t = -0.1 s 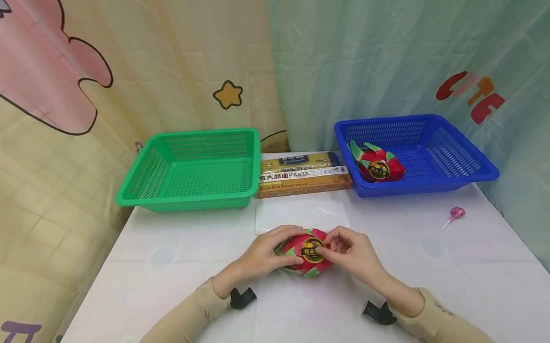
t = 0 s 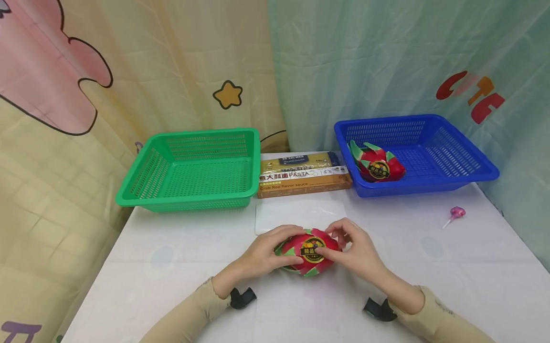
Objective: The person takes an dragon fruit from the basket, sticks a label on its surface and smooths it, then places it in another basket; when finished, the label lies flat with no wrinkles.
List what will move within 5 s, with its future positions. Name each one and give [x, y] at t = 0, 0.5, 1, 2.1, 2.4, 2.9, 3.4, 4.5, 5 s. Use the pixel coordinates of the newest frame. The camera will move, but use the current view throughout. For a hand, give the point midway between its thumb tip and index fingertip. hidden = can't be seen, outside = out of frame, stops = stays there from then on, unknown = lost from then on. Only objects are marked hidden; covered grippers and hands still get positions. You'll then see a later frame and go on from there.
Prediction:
round black and gold label: [313, 250] [314, 250] [315, 247] [318, 254] [318, 254] [319, 261] [313, 258] [314, 261] [313, 264]
left hand: [303, 248] [307, 252] [310, 244] [312, 242] [310, 239] [312, 243] [308, 243] [309, 242] [314, 254]
right hand: [320, 243] [310, 242] [310, 241] [311, 237] [312, 236] [311, 242] [309, 248] stops

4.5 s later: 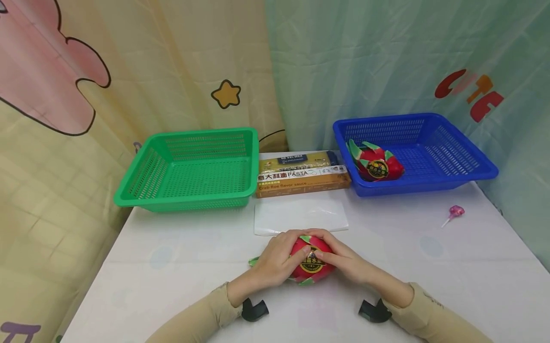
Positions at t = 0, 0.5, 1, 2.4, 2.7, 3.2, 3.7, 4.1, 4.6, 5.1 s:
red dragon fruit with green scales: [308, 259] [310, 260] [309, 261] [316, 264] [315, 264] [314, 264] [312, 262] [311, 265] [324, 267] [400, 214]
round black and gold label: [312, 261] [311, 263] [312, 263] [320, 268] [319, 267] [317, 266] [314, 265] [311, 271] [331, 266] [425, 207]
left hand: [308, 242] [312, 254] [313, 258] [314, 260] [313, 258] [311, 253] [309, 254] [309, 264] [315, 262] [326, 200]
right hand: [308, 244] [308, 247] [306, 247] [313, 259] [313, 255] [318, 253] [310, 258] [307, 264] [326, 262] [417, 201]

